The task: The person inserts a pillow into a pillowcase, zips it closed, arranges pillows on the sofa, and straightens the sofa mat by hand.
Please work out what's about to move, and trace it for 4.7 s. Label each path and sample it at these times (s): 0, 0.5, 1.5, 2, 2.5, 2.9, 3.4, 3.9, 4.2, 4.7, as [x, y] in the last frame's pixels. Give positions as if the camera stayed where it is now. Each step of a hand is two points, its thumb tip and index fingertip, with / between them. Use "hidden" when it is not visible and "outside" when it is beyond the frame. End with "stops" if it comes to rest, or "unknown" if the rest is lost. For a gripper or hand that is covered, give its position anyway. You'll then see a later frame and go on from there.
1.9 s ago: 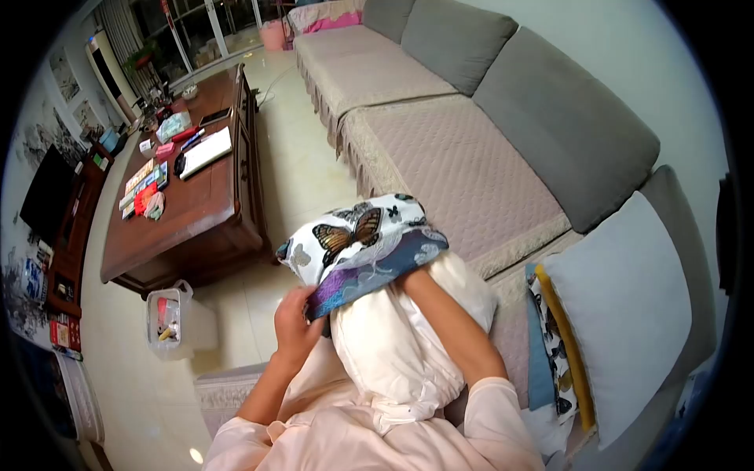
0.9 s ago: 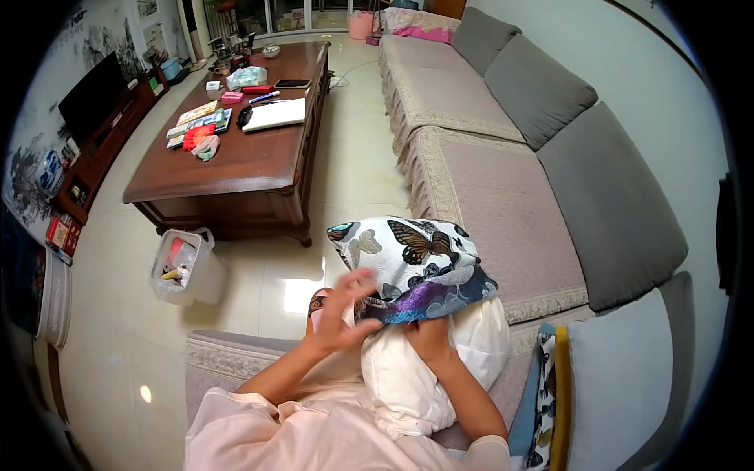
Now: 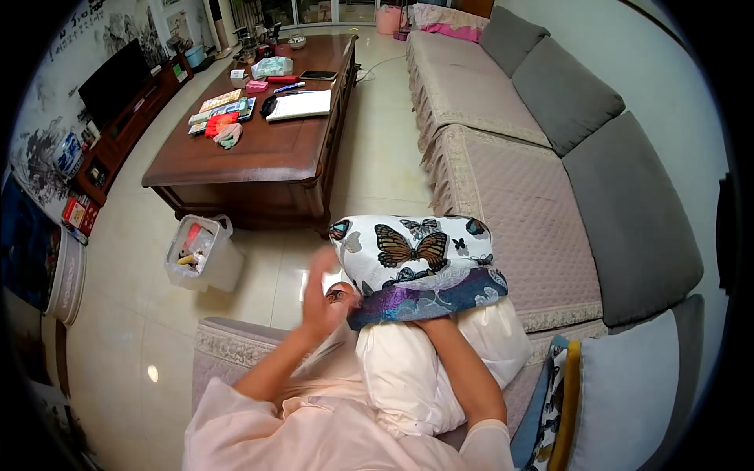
butterfly-print pillowcase: [418, 265] [410, 280] [421, 255] [430, 276] [447, 263] [451, 257] [423, 269] [424, 273] [417, 257] [425, 261]
white pillow insert: [426, 363] [431, 357] [439, 348] [434, 378] [457, 354] [448, 359] [435, 350] [432, 361] [431, 351] [412, 369]
left hand: [353, 280]/[338, 251] [400, 345]/[398, 330] [446, 295]/[467, 271] [461, 344]/[475, 330] [478, 291]/[492, 260] [466, 299]/[481, 281] [424, 242]/[407, 240] [394, 260]/[384, 249] [481, 282]/[465, 267] [484, 304]/[478, 295]

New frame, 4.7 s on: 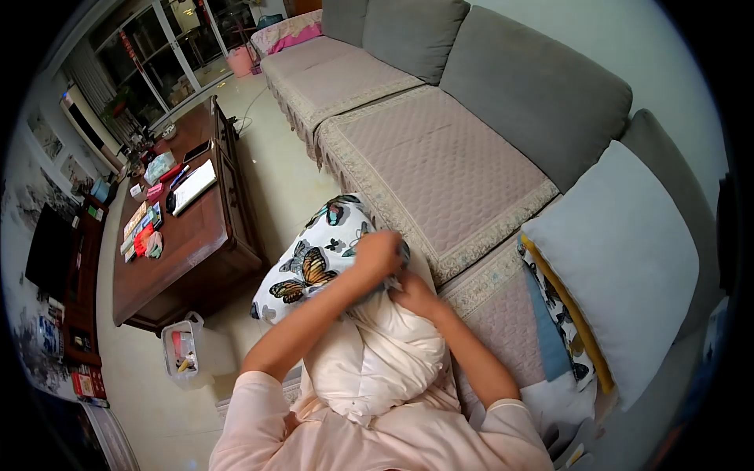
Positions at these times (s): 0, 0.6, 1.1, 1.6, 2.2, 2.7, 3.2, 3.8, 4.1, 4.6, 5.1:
butterfly-print pillowcase: [324, 253] [341, 263] [341, 273] [314, 263] [337, 247] [321, 266] [307, 254] [317, 244] [317, 254] [312, 260] [332, 290]
white pillow insert: [375, 347] [398, 359] [379, 361] [358, 361] [376, 338] [351, 345] [382, 328] [395, 307] [389, 314] [376, 344] [395, 363]
left hand: [400, 257]/[391, 252] [394, 342]/[399, 326] [355, 225]/[352, 220] [282, 209]/[286, 218] [321, 233]/[307, 203] [311, 340]/[299, 324] [319, 308]/[310, 300] [323, 295]/[315, 289] [322, 319]/[307, 308] [303, 336]/[301, 327] [320, 384]/[318, 370]
right hand: [386, 293]/[387, 270] [403, 249]/[398, 254] [388, 267]/[391, 278] [394, 329]/[399, 311] [424, 265]/[423, 237] [353, 340]/[350, 317] [334, 309]/[339, 282] [351, 276]/[352, 263] [344, 288]/[346, 272] [353, 288]/[358, 274] [395, 371]/[395, 362]

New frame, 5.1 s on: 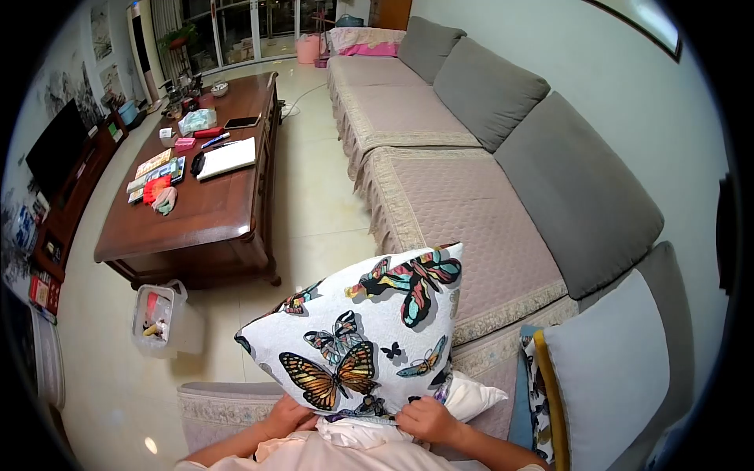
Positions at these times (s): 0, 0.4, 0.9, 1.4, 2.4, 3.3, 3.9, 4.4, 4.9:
butterfly-print pillowcase: [359, 336] [360, 324] [358, 330] [358, 315] [374, 333] [369, 309] [384, 307] [367, 298] [414, 309]
white pillow insert: [401, 419] [388, 415] [385, 429] [383, 406] [394, 439] [327, 402] [348, 398] [329, 392] [345, 363]
left hand: [316, 418]/[320, 406] [309, 378]/[308, 375] [318, 384]/[307, 384] [335, 381]/[326, 367] [397, 432]/[386, 426] [357, 300]/[347, 288] [382, 280]/[371, 260] [364, 420]/[373, 381] [409, 376]/[415, 352]
right hand: [399, 426]/[403, 419] [376, 421]/[376, 385] [417, 409]/[418, 387] [425, 330]/[424, 335] [410, 410]/[409, 399] [357, 373]/[370, 359] [410, 373]/[416, 368] [400, 358]/[400, 353] [427, 392]/[437, 368]

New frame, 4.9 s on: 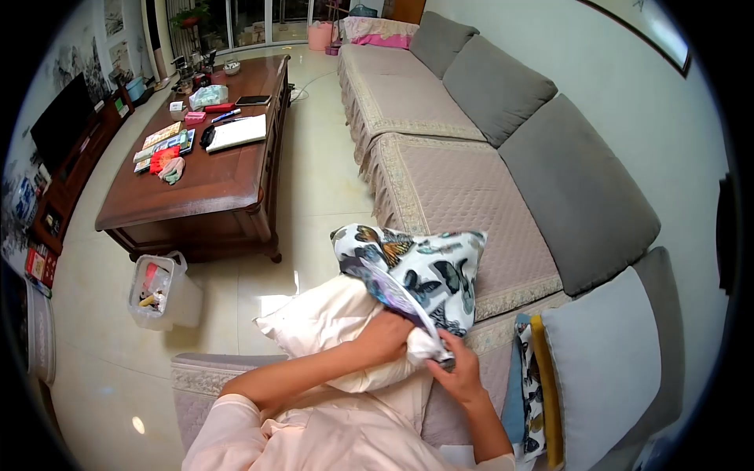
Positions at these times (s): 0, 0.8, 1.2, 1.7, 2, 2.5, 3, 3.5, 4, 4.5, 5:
butterfly-print pillowcase: [418, 277] [411, 279] [402, 295] [400, 277] [399, 278] [345, 254] [333, 260] [359, 245] [354, 252] stops
white pillow insert: [348, 330] [364, 365] [345, 383] [400, 369] [415, 367] [405, 332] [392, 320] [422, 310] [425, 310] [410, 313] [408, 312]
left hand: [410, 346]/[417, 322] [358, 308]/[360, 297] [351, 320]/[354, 305] [364, 309]/[357, 306] [377, 341]/[369, 323] [337, 327]/[338, 317] [304, 319]/[304, 309] [359, 304]/[360, 283] [356, 318]/[350, 303] [338, 320]/[340, 297] [364, 327]/[366, 320]
right hand: [428, 362]/[439, 337] [411, 321]/[415, 313] [371, 361]/[370, 360] [350, 380]/[352, 349] [394, 352]/[404, 331] [379, 341]/[386, 320] [392, 338]/[395, 320] [455, 306]/[456, 299] [453, 307]/[457, 293] [409, 339]/[418, 325] [404, 343]/[405, 327]

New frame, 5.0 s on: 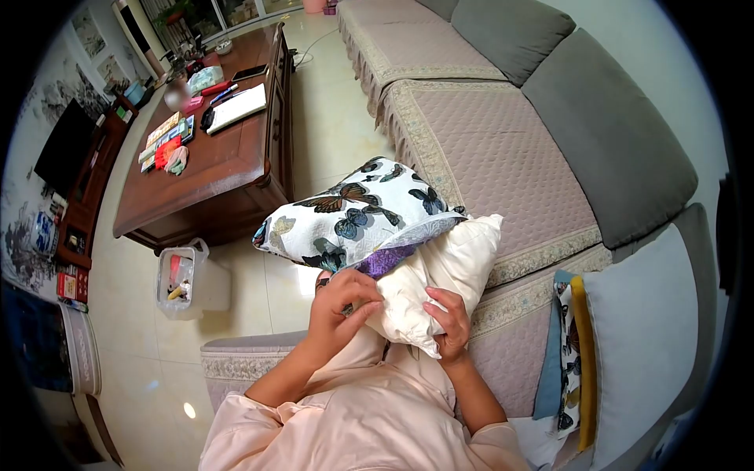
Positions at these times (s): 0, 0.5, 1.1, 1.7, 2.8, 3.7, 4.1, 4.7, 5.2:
butterfly-print pillowcase: [356, 220] [351, 225] [343, 232] [349, 228] [303, 262] [422, 204] [433, 209] stops
white pillow insert: [430, 285] [421, 285] [420, 279] [416, 290] [379, 232] [396, 277] [377, 253] [375, 254] [361, 250]
left hand: [378, 307]/[378, 299] [336, 287]/[338, 280] [347, 325]/[343, 296] [360, 300]/[352, 294] [351, 312]/[350, 305] [335, 241]/[322, 218] [392, 311]/[423, 266] [392, 326]/[429, 295] [377, 305]/[404, 288]
right hand: [427, 321]/[427, 304] [425, 320]/[425, 304] [413, 316]/[408, 285] [394, 337]/[389, 326] [391, 165]/[379, 173] [460, 265]/[468, 261] [466, 268]/[466, 247] [465, 262]/[461, 256] [446, 274]/[451, 267]

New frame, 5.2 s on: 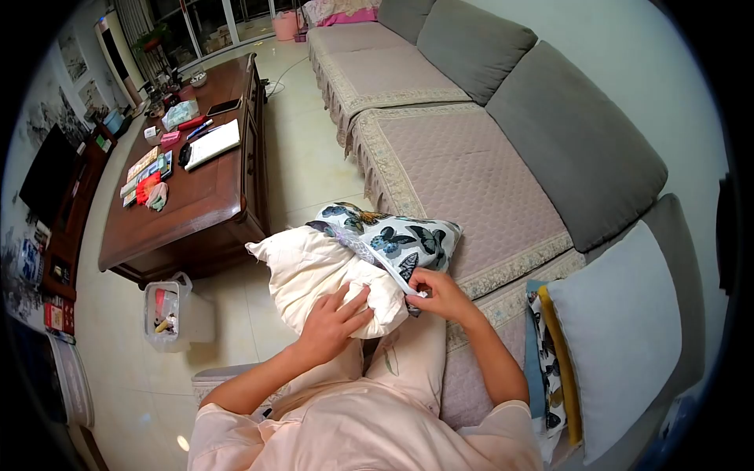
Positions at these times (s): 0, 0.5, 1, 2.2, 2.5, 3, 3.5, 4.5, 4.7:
butterfly-print pillowcase: [391, 241] [391, 239] [393, 245] [394, 247] [387, 243] [370, 256] [384, 249] [382, 244] [374, 244]
white pillow insert: [330, 280] [329, 274] [326, 273] [356, 306] [357, 310] [380, 333] [383, 323] [411, 310] [409, 311]
left hand: [349, 329]/[372, 312] [372, 323]/[388, 307] [392, 307]/[395, 298] [297, 241]/[301, 227] [326, 280]/[330, 263] [334, 293]/[326, 294] [331, 291]/[332, 284] [359, 294]/[354, 286] [365, 295]/[355, 287]
right hand: [410, 297]/[415, 290] [411, 297]/[419, 295] [418, 327]/[423, 316] [442, 319]/[451, 320] [411, 343]/[425, 315] [377, 328]/[365, 304] [391, 318]/[373, 292] [430, 292]/[428, 273] [424, 305]/[424, 277]

